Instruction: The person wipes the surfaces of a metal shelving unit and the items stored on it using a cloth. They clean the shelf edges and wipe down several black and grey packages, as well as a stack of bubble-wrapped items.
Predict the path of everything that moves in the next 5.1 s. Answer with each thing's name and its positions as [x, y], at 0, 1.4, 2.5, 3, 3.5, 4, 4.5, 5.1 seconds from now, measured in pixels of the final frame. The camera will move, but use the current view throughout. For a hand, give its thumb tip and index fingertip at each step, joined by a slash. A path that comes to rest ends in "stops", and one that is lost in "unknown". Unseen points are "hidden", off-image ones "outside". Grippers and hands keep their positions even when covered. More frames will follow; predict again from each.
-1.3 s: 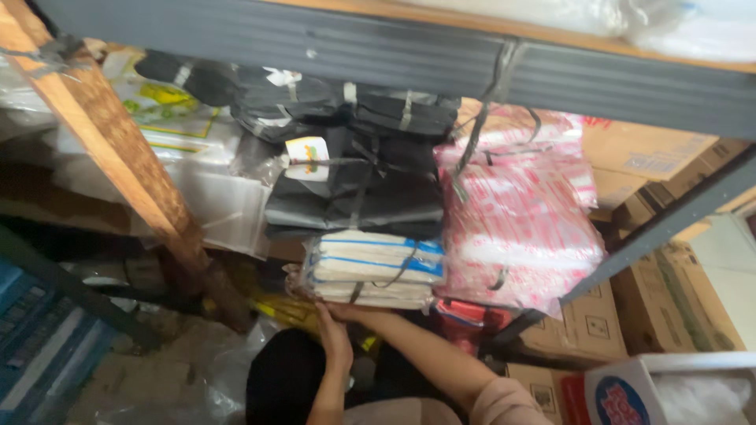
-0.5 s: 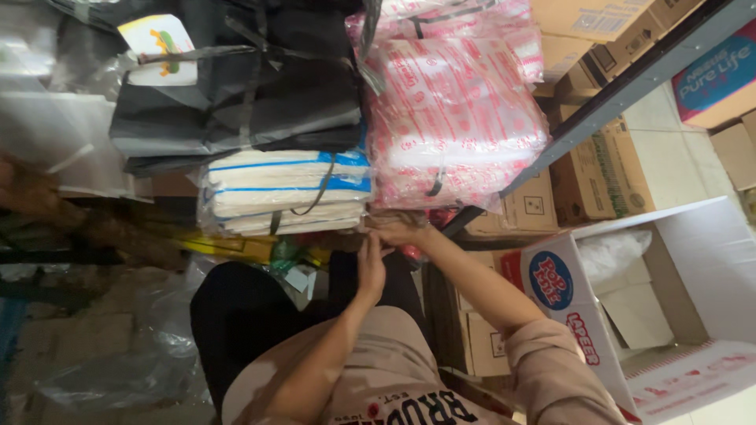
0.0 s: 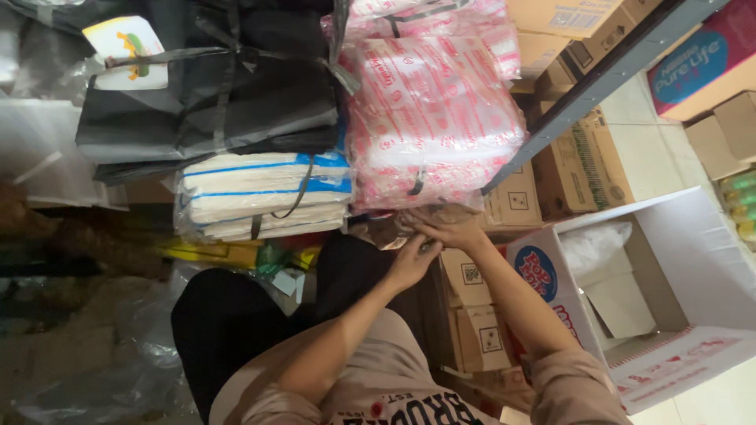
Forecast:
beige and orange checked cloth: [413, 222] outside outside hidden hidden hidden hidden hidden
left hand: [437, 248]/[436, 235] outside outside unknown
right hand: [427, 225]/[410, 216] outside outside unknown

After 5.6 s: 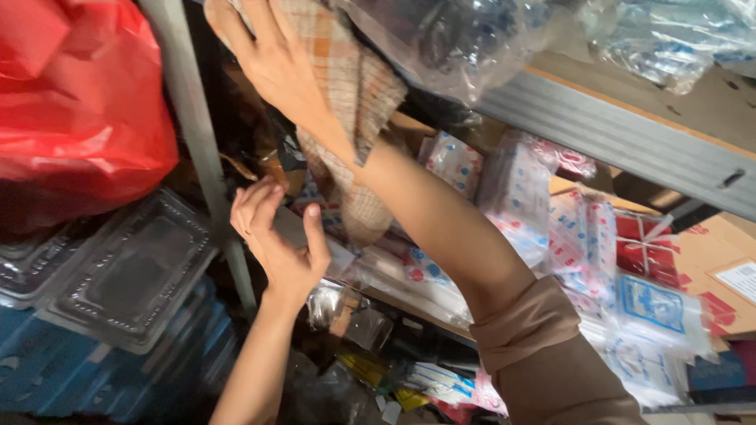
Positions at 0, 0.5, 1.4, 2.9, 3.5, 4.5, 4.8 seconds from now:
beige and orange checked cloth: [348, 106] [314, 117] [305, 163] [267, 36] [331, 100] [529, 171] [616, 247]
left hand: [313, 205]/[277, 188] [282, 204]/[241, 191] [272, 190]/[199, 177] [204, 92]/[157, 41] [213, 94]/[165, 38] [436, 126]/[449, 84] [515, 152]/[516, 99]
right hand: [249, 32]/outside [221, 105]/[189, 91] [205, 109]/[194, 70] outside [256, 26]/[265, 11] [510, 129]/[514, 79] [638, 211]/[656, 159]

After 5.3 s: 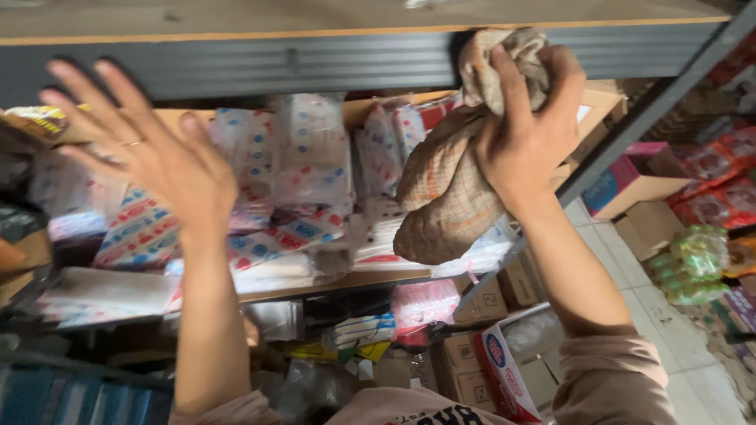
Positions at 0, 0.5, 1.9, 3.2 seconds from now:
beige and orange checked cloth: [467, 153] [545, 162] [532, 197] [548, 99]
left hand: [177, 118]/[99, 69] [162, 170]/[183, 187] [405, 225]/[397, 192] [301, 77]/[252, 3]
right hand: [507, 115]/[499, 55] [593, 129]/[612, 80] [529, 192]/[557, 180] [515, 55]/[527, 5]

